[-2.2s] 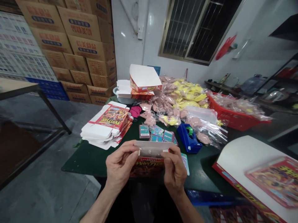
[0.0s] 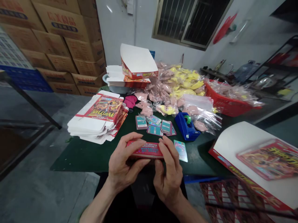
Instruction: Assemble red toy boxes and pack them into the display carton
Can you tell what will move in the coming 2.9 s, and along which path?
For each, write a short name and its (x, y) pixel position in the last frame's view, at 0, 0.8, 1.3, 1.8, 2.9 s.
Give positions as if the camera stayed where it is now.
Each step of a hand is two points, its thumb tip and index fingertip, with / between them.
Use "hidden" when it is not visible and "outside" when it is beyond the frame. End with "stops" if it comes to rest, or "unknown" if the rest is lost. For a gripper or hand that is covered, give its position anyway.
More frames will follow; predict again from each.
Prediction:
red toy box: (145, 151) (152, 141) (152, 140) (152, 144) (156, 147)
piece of clear tape: hidden hidden hidden (188, 139) (159, 142)
left hand: (146, 157)/(146, 144) (148, 146)/(149, 141) (146, 146)/(149, 140) (147, 144)/(146, 138) (147, 148)/(158, 141)
right hand: (159, 159)/(161, 143) (196, 124)/(196, 126) (198, 125)/(197, 126) (193, 133)/(192, 133) (155, 147)/(155, 159)

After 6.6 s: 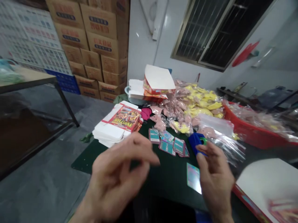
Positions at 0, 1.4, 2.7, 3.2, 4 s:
red toy box: (122, 118) (145, 157) (160, 160) (168, 160) (172, 161)
left hand: (145, 160)/(150, 150) (148, 149)/(134, 126) (152, 150)/(147, 133) (157, 147)/(161, 143) (159, 153)/(168, 152)
right hand: (198, 153)/(206, 142) (149, 137)/(152, 142) (178, 156)/(178, 147) (185, 153)/(182, 147) (193, 161)/(190, 155)

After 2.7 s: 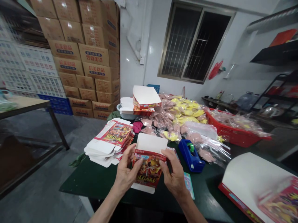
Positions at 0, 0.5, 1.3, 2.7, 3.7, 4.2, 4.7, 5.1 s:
red toy box: (148, 168) (154, 164) (161, 164) (164, 170) (166, 169) (168, 165) stops
left hand: (140, 159)/(135, 145) (143, 156)/(146, 151) (145, 161)/(152, 158) (149, 167)/(158, 160) (156, 170)/(168, 162) (154, 175)/(162, 162) (155, 173)/(164, 164) (155, 172)/(162, 163)
right hand: (163, 161)/(161, 152) (168, 158)/(165, 153) (174, 163)/(170, 158) (172, 163)/(170, 165) (174, 169)/(172, 166) (175, 169)/(175, 161) (175, 171)/(174, 168) (175, 171)/(174, 164)

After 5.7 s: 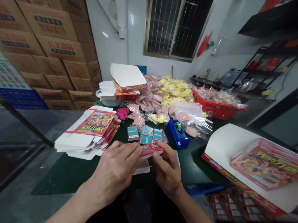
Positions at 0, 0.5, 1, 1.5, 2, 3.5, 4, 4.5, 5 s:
red toy box: (148, 153) (150, 150) (153, 150) (151, 149) (143, 151) (144, 151) (141, 153) (141, 150) (142, 150)
piece of clear tape: hidden hidden hidden hidden hidden (160, 145) (149, 147) (144, 149) hidden
left hand: (143, 156)/(145, 150) (148, 151)/(158, 142) (144, 152)/(156, 145) (144, 153)/(152, 144) (141, 145)/(138, 137) (141, 147)/(135, 137) (141, 147)/(136, 137) (141, 148)/(134, 136) (139, 149)/(140, 138)
right hand: (158, 159)/(154, 154) (156, 160)/(153, 151) (157, 161)/(154, 151) (158, 152)/(154, 142) unknown

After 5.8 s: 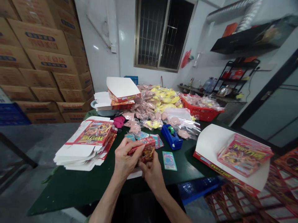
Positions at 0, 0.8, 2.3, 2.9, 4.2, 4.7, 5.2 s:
red toy box: (143, 152) (132, 156) (126, 171) (135, 192) (128, 174) (121, 171) (114, 169)
toy in clear plastic bag: (135, 128) (135, 128) (148, 120) (146, 162) hidden hidden (113, 158)
teal trading cards: (169, 160) (169, 160) (169, 160) (169, 160) (169, 160) (170, 161) (166, 140)
left hand: (142, 146)/(143, 143) (112, 160)/(108, 149) (129, 170)/(122, 163) (141, 185)/(139, 166) (137, 175)/(131, 169) unknown
right hand: (141, 159)/(148, 149) (159, 153)/(164, 146) (150, 113)/(147, 114) (156, 160)/(161, 158) (137, 173)/(136, 173) (170, 185)/(168, 168) (169, 142)/(170, 147)

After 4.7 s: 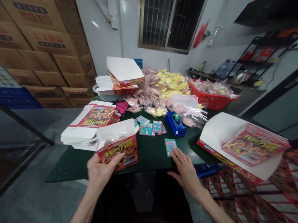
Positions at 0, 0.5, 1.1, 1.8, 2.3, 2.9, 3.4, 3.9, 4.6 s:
red toy box: (122, 154) (115, 151) (104, 155) (104, 154) (106, 155) (106, 156) (106, 157) (107, 157) (132, 152)
toy in clear plastic bag: hidden (113, 142) (100, 145) (102, 145) (104, 147) (103, 148) (104, 149) (104, 147) (130, 141)
teal trading cards: (171, 147) (169, 126) (158, 124) (147, 121) (140, 119) (131, 125) (132, 126) (131, 125) (141, 123)
right hand: (169, 168)/(169, 153) (172, 129)/(172, 134) (160, 126)/(158, 126) (147, 120)/(149, 120) (140, 123)/(140, 119) (133, 132)/(136, 129) (134, 130)/(135, 134) (132, 129)/(135, 132) (158, 124)/(155, 111)

